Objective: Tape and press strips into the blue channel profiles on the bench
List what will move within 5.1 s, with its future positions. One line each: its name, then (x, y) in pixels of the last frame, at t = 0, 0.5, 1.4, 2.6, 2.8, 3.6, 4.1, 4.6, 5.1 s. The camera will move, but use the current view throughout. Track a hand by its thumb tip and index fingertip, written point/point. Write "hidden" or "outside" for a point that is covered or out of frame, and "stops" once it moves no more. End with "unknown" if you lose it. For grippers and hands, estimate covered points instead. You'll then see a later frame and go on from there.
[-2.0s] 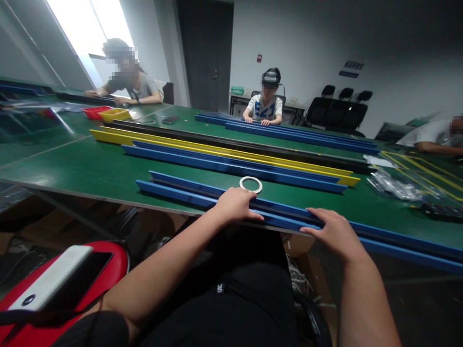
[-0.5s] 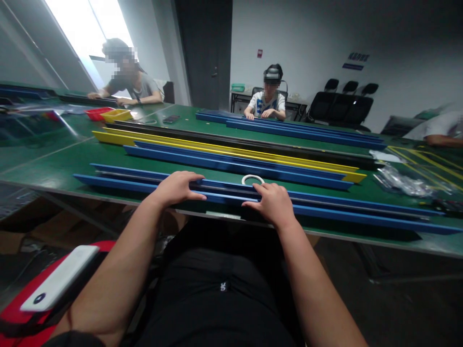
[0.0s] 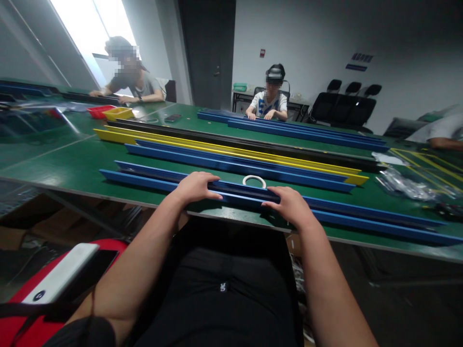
long blue channel profile: (260, 199) (260, 201) (260, 201) (260, 201) (261, 201) (281, 208) (312, 216) (341, 220) (337, 220)
left hand: (222, 198)/(221, 179) (223, 198)/(220, 180) (222, 198)/(218, 181) (222, 199)/(218, 181) (222, 199)/(218, 181) (222, 206)/(217, 186) (258, 214)/(251, 195) (228, 206)/(223, 187) (261, 213)/(250, 196)
right hand: (264, 202)/(267, 189) (289, 224)/(286, 222) (301, 216)/(301, 217) (301, 209)/(295, 207) (267, 198)/(267, 193) (291, 193)/(293, 204) (266, 193)/(269, 200) (304, 195)/(304, 204) (270, 197)/(271, 198)

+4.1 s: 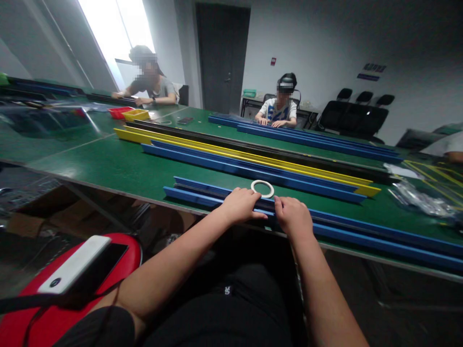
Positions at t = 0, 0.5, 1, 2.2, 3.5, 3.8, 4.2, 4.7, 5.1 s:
long blue channel profile: (322, 225) (352, 232) (348, 231) (344, 226) stops
left hand: (267, 219)/(260, 200) (237, 209)/(232, 190) (270, 218)/(259, 201) (256, 212)/(249, 192) (256, 210)/(248, 202) stops
right hand: (275, 199)/(277, 206) (313, 204)/(313, 213) (280, 203)/(279, 204) (290, 202)/(288, 202) stops

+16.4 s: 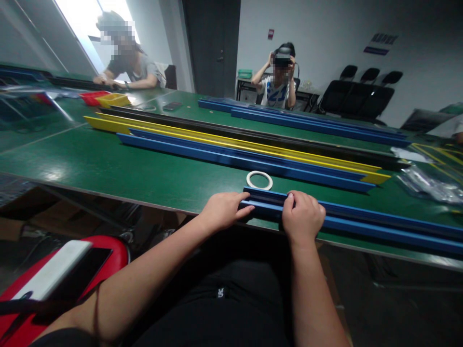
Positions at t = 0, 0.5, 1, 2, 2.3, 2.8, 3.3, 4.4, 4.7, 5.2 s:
long blue channel profile: (358, 224) (358, 224) (358, 223) (357, 224) (358, 224) (361, 223) (361, 222) (365, 226) stops
left hand: (252, 208)/(249, 195) (252, 208)/(249, 195) (252, 208)/(247, 195) (252, 208)/(248, 195) (252, 208)/(248, 195) (255, 206)/(249, 196) (264, 207)/(253, 199) (265, 213)/(252, 204) stops

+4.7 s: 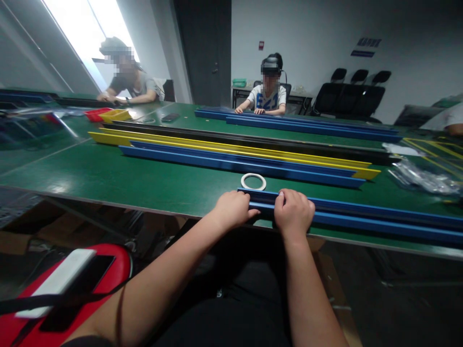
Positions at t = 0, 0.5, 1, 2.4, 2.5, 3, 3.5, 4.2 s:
left hand: (258, 212)/(246, 205) (258, 212)/(244, 204) (254, 214)/(246, 204) (250, 209)/(245, 197) (250, 209)/(245, 198) (252, 210)/(247, 199) (251, 210)/(246, 198) (248, 213)/(246, 200)

